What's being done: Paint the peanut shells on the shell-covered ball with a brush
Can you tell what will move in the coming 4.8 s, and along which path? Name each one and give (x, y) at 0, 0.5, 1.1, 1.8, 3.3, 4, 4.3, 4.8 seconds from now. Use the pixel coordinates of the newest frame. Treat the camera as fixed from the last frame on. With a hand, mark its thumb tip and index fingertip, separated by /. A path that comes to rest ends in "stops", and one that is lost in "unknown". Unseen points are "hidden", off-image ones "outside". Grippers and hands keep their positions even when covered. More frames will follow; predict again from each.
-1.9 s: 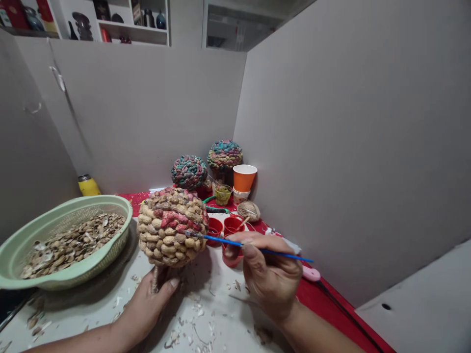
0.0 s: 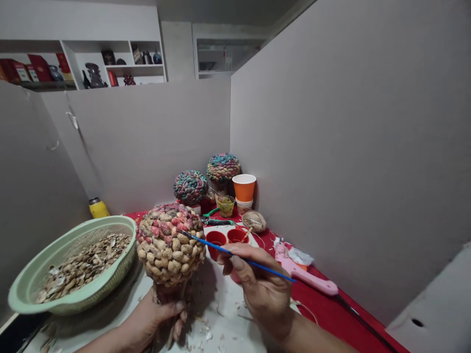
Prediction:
peanut-shell-covered ball on a stem: (171, 246) (171, 247) (174, 248) (170, 242) (149, 230) (161, 221) (140, 207) (162, 196)
blue paintbrush: (237, 257) (238, 252) (239, 255) (259, 258) (262, 253) (257, 244) stops
left hand: (189, 304)/(183, 308) (190, 303)/(183, 314) (190, 304)/(183, 315) (184, 301)/(184, 297) (167, 276)/(163, 269) (169, 272)/(157, 266) (172, 254)/(158, 252) (179, 236)/(168, 229)
right hand: (231, 259)/(228, 253) (234, 255)/(229, 248) (233, 257)/(228, 250) (252, 255)/(245, 249) (250, 249)/(239, 238) (251, 244)/(241, 234) (253, 242)/(240, 232) (251, 243)/(239, 231)

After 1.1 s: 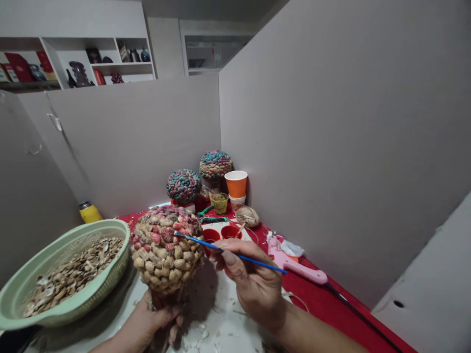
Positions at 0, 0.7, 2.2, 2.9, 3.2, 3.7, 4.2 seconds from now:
peanut-shell-covered ball on a stem: (167, 250) (163, 244) (141, 233) (153, 223) (130, 211) (153, 197) (159, 203)
blue paintbrush: (230, 253) (248, 255) (252, 250) (247, 241) (246, 238) (248, 241) (242, 244)
left hand: (185, 305)/(179, 317) (178, 303)/(179, 299) (161, 279)/(157, 272) (163, 275)/(150, 270) (164, 256)/(151, 255) (172, 238)/(161, 231) (173, 240)/(164, 229)
right hand: (225, 255)/(218, 249) (242, 253)/(235, 247) (240, 247)/(230, 236) (242, 241)/(232, 232) (243, 239)/(231, 230) (242, 240)/(229, 229) (233, 244)/(222, 231)

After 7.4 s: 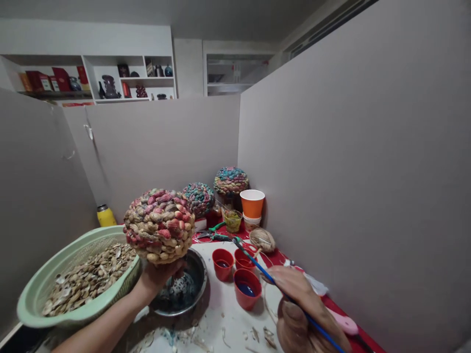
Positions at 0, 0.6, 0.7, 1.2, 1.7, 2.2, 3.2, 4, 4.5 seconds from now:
peanut-shell-covered ball on a stem: (160, 227) (174, 233) (173, 232) (177, 238) (176, 234) (174, 231) (173, 222) (178, 226) (179, 225)
blue paintbrush: (288, 297) (312, 302) (344, 278) (280, 232) (293, 255) (292, 263) (266, 270) (263, 278) (287, 268)
left hand: (185, 260)/(183, 265) (183, 268)/(182, 272) (183, 268)/(183, 271) (181, 271)/(183, 279) (184, 270)/(183, 276) (185, 266)/(184, 271) (188, 266)/(185, 266) (189, 266)/(185, 270) (187, 265)/(184, 271)
right hand: (286, 306)/(269, 283) (291, 293)/(290, 289) (310, 276)/(309, 274) (256, 227)/(248, 229) (255, 245)/(251, 248) (251, 250)/(247, 248) (257, 275)/(256, 281) (254, 281)/(252, 290) (276, 265)/(281, 271)

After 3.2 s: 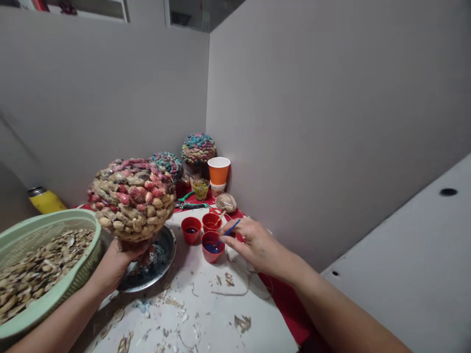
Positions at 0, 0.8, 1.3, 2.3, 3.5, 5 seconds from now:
peanut-shell-covered ball on a stem: (132, 200) (140, 204) (140, 202) (137, 204) (132, 201) (138, 244)
blue paintbrush: (230, 230) (227, 237) (247, 225) (204, 194) (189, 208) (224, 244)
left hand: (154, 243)/(152, 243) (155, 243)/(152, 247) (153, 242)/(151, 248) (154, 245)/(149, 252) (151, 241)/(147, 250) (146, 296)/(151, 307)
right hand: (222, 237)/(221, 242) (219, 242)/(217, 249) (238, 225)/(241, 228) (186, 193)/(187, 195) (179, 210)/(168, 205) (218, 245)/(220, 250)

